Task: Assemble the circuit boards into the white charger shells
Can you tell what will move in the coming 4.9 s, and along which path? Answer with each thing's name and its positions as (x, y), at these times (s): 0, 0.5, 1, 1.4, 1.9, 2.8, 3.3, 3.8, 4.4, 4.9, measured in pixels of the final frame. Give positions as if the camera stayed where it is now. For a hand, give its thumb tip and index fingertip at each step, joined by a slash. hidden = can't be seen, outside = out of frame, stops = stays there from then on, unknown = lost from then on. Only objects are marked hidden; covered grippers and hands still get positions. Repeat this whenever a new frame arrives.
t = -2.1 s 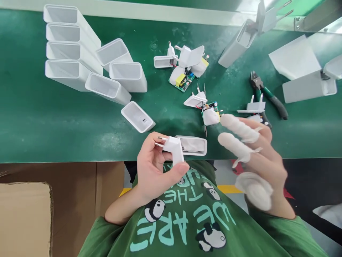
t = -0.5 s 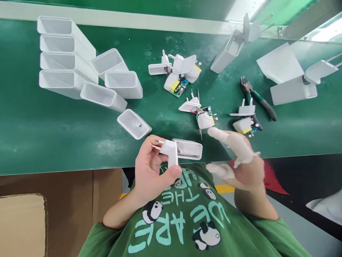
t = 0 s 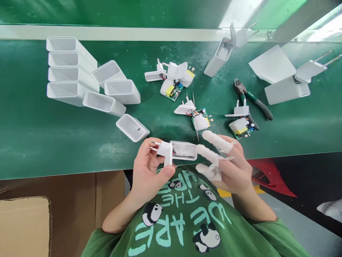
white charger shell with board and plug cap: (179, 151) (182, 157) (180, 155) (181, 154) (179, 153) (183, 151) (341, 111) (303, 82) hidden hidden
white charger shell: (133, 128) (133, 128) (133, 128) (133, 128) (133, 128) (133, 128) (133, 128) (133, 128) (133, 128) (157, 132)
left hand: (174, 164)/(168, 150) (175, 166)/(167, 150) (176, 167)/(167, 150) (175, 166)/(167, 151) (171, 164)/(165, 149) (163, 162)/(164, 145) unknown
right hand: (200, 163)/(202, 161) (203, 178)/(212, 172) (198, 180)/(205, 173) (190, 174)/(195, 165) (198, 188)/(193, 163) (188, 159)/(188, 139) (280, 137)/outside (304, 105)/outside (228, 98)/(248, 36) (206, 92)/(193, 73)

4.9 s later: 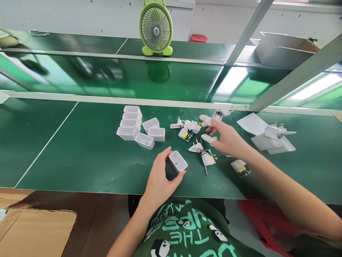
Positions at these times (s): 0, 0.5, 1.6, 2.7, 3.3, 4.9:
white charger shell: (177, 162) (179, 163) (178, 154) (178, 164) (179, 164) (181, 166)
circuit board with wired plug cap: (193, 126) (198, 111) (205, 116) (196, 162) (196, 161) hidden
left hand: (180, 171)/(170, 149) (181, 172)/(176, 150) (179, 166)/(178, 145) (178, 173)/(183, 146) (189, 184)/(182, 148) (179, 170)/(184, 151)
right hand: (211, 138)/(202, 127) (210, 107)/(206, 108) (207, 123)/(199, 112) (201, 179)/(198, 144) (200, 176)/(199, 143) unknown

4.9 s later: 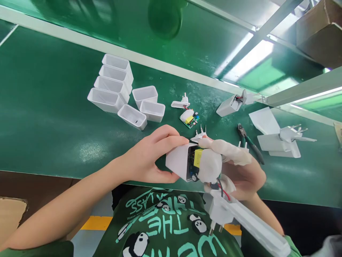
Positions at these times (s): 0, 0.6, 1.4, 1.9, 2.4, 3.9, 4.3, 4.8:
white charger shell: (180, 161) (180, 163) (183, 167) (183, 168) (180, 162) (183, 159) (182, 168) (198, 169)
circuit board with wired plug cap: hidden (204, 165) (197, 175) (180, 167) (177, 161) hidden hidden hidden
left hand: (176, 167)/(192, 147) (175, 167)/(191, 148) (177, 179)/(196, 148) (165, 170)/(178, 165) (163, 169)/(182, 164) (119, 208)/(116, 155) (186, 218)/(158, 155) (195, 187)/(187, 150)

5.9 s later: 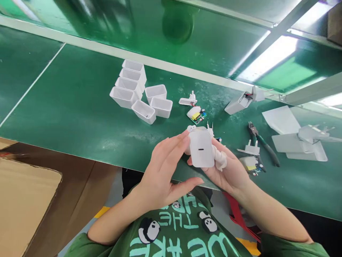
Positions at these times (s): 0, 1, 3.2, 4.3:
white charger shell: (201, 148) (187, 151) (280, 122) (272, 125)
white charger shell with board and plug cap: (239, 103) (239, 103) (239, 103) (210, 142)
left hand: (202, 182)/(193, 139) (204, 184)/(179, 132) (163, 128)/(144, 96) (201, 166)/(200, 129)
right hand: (207, 145)/(196, 136) (202, 157)/(201, 144) (286, 135)/(299, 115) (225, 161)/(291, 100)

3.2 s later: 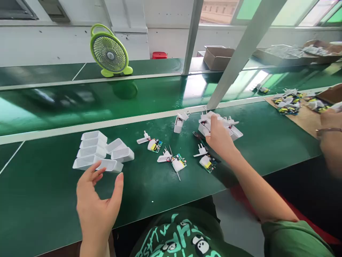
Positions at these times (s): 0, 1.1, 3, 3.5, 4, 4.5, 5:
white charger shell with board and plug cap: (179, 123) (167, 165) (159, 180) stops
circuit board with wired plug cap: (177, 163) hidden (180, 153) (185, 155) stops
metal tweezers: (175, 165) hidden (177, 158) (183, 171) (178, 179) (174, 181) (181, 188)
left hand: (123, 176)/(98, 161) (156, 191)/(142, 164) (150, 189)/(137, 177) (150, 189)/(135, 174) (149, 189)/(143, 175) stops
right hand: (212, 134)/(209, 120) (165, 178)/(156, 139) (194, 172)/(192, 172) (190, 171)/(185, 159) (185, 187)/(179, 181) (180, 188)/(171, 184) (176, 189)/(172, 182)

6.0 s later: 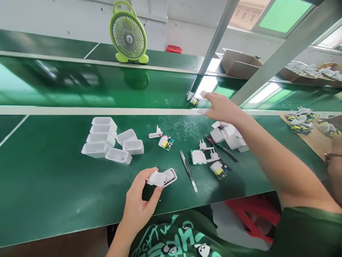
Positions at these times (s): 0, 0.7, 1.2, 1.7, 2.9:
white charger shell with board and plug cap: (166, 178) (165, 181) (165, 177) (173, 187) (171, 187)
circuit board with wired plug cap: (193, 100) (177, 110) (176, 131) stops
left hand: (158, 186)/(156, 172) (157, 186)/(157, 173) (158, 190)/(143, 168) (172, 194)/(156, 172) (171, 203)/(150, 172)
right hand: (202, 114)/(200, 104) (179, 115)/(184, 112) (182, 182)/(175, 181) (183, 186)/(178, 177) (179, 185)/(176, 179)

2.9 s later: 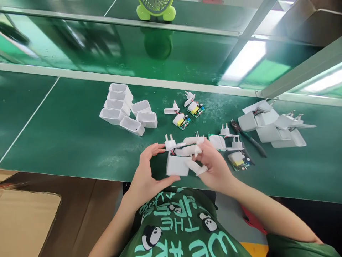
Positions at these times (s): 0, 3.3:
white charger shell with board and plug cap: (178, 163) (166, 183)
left hand: (177, 177)/(160, 144) (183, 206)/(172, 169)
right hand: (188, 164)/(186, 157) (209, 146)/(196, 147)

